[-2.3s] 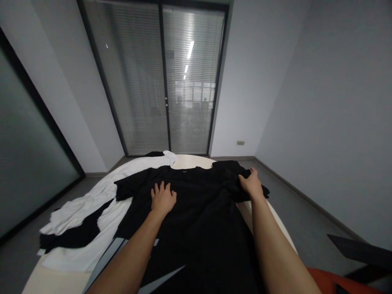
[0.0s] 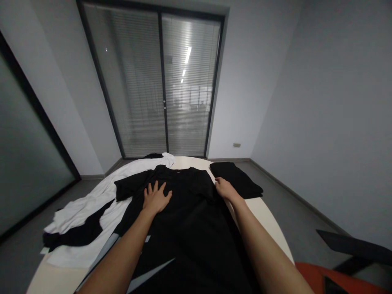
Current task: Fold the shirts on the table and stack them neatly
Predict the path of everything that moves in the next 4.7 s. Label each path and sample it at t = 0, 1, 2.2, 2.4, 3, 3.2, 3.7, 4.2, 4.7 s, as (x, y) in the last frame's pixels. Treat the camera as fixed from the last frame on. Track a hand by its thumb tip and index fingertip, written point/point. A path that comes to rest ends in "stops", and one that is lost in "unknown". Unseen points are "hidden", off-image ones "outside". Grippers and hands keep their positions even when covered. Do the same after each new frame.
left hand: (170, 191)/(164, 183) (178, 194)/(174, 185) outside/(252, 280) outside (209, 235)/(211, 214) (197, 221)/(198, 203) (197, 222)/(198, 204) (197, 221)/(196, 202) (192, 218)/(196, 199)
right hand: (215, 182)/(213, 179) (208, 206)/(204, 197) (208, 200)/(203, 194) (208, 200)/(203, 194) (219, 195)/(219, 193) (221, 197)/(219, 190) (219, 196)/(218, 190) (211, 195)/(209, 188) (198, 205)/(197, 199)

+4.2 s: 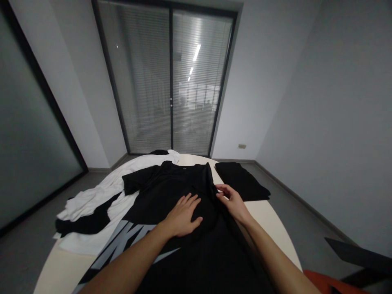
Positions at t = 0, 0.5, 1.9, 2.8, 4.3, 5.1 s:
black Nike T-shirt: (183, 218) (181, 218) (174, 219) (173, 222) (187, 227) (184, 223)
left hand: (202, 219)/(202, 200) (197, 215)/(201, 197) (188, 203)/(192, 189) (187, 205)/(191, 197) (220, 271)/(226, 236) (221, 272)/(224, 236)
right hand: (217, 194)/(216, 187) (204, 203)/(203, 197) (202, 247)/(196, 241) (202, 216)/(196, 206) (209, 205)/(204, 195) (198, 178)/(203, 172)

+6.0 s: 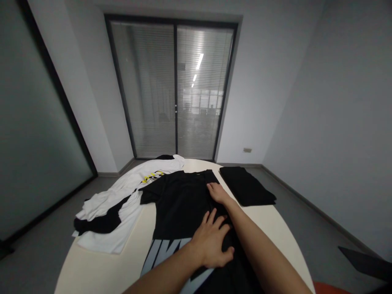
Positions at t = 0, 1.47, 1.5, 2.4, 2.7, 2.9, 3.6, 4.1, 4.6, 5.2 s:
left hand: (237, 254)/(233, 228) (153, 188)/(146, 178) (153, 188)/(145, 178) (150, 189)/(146, 180) (150, 187)/(146, 175) (151, 185)/(145, 176) (161, 195)/(161, 187) (174, 192)/(173, 183) (168, 205)/(169, 187) (166, 203)/(168, 189)
right hand: (208, 183)/(207, 187) (208, 193)/(208, 190) unknown

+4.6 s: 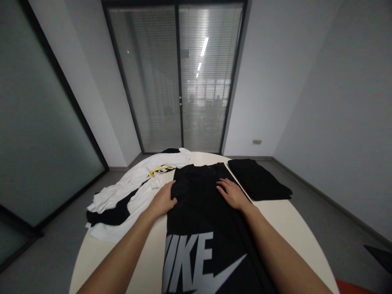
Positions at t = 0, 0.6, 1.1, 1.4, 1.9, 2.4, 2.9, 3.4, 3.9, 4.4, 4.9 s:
left hand: (175, 199)/(176, 181) (173, 197)/(175, 183) (169, 198)/(181, 187) (172, 198)/(184, 189) (167, 193)/(176, 189) (168, 194)/(176, 190) (176, 192)/(176, 189) (177, 193)/(174, 190) (174, 193)/(171, 194) (171, 186)/(169, 183) (185, 193)/(185, 182)
right hand: (218, 187)/(217, 184) (218, 187)/(220, 184) (192, 174)/(194, 174) (183, 170)/(185, 171) (189, 170)/(191, 166) (194, 184)/(191, 182) (197, 179)/(191, 176) (188, 179)/(188, 176) (180, 196)/(180, 186) (180, 197)/(183, 184) (193, 195)/(188, 188)

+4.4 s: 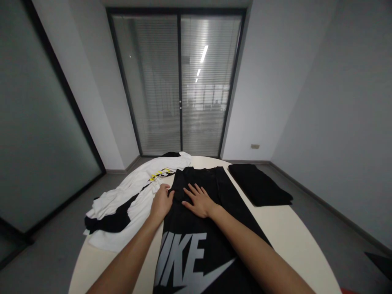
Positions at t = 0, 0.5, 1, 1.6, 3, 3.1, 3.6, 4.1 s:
left hand: (172, 191)/(171, 188) (187, 198)/(187, 187) (176, 191)/(178, 185) (172, 196)/(174, 189) (173, 194)/(174, 189) (174, 194)/(174, 188) (177, 207)/(169, 209) (180, 202)/(175, 203)
right hand: (182, 203)/(184, 189) (194, 200)/(189, 193) (186, 207)/(182, 196) (185, 212)/(184, 202) (183, 286)/(167, 265) (185, 281)/(171, 266) (184, 265)/(177, 258) (184, 257)/(165, 247)

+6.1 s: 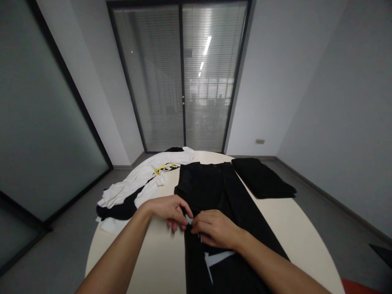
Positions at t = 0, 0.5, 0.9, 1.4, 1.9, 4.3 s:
black Nike T-shirt: (219, 220) (219, 221) (211, 220) (212, 219) (213, 220) (218, 216)
left hand: (190, 226)/(192, 220) (189, 232)/(189, 228) (179, 218)/(172, 221) (166, 231)/(166, 220) (180, 208)/(171, 213) (203, 204)/(211, 201)
right hand: (200, 234)/(193, 234) (197, 233)/(194, 227) (219, 197)/(216, 187) (224, 200)/(219, 188) (223, 203)/(219, 189) (196, 172)/(195, 171)

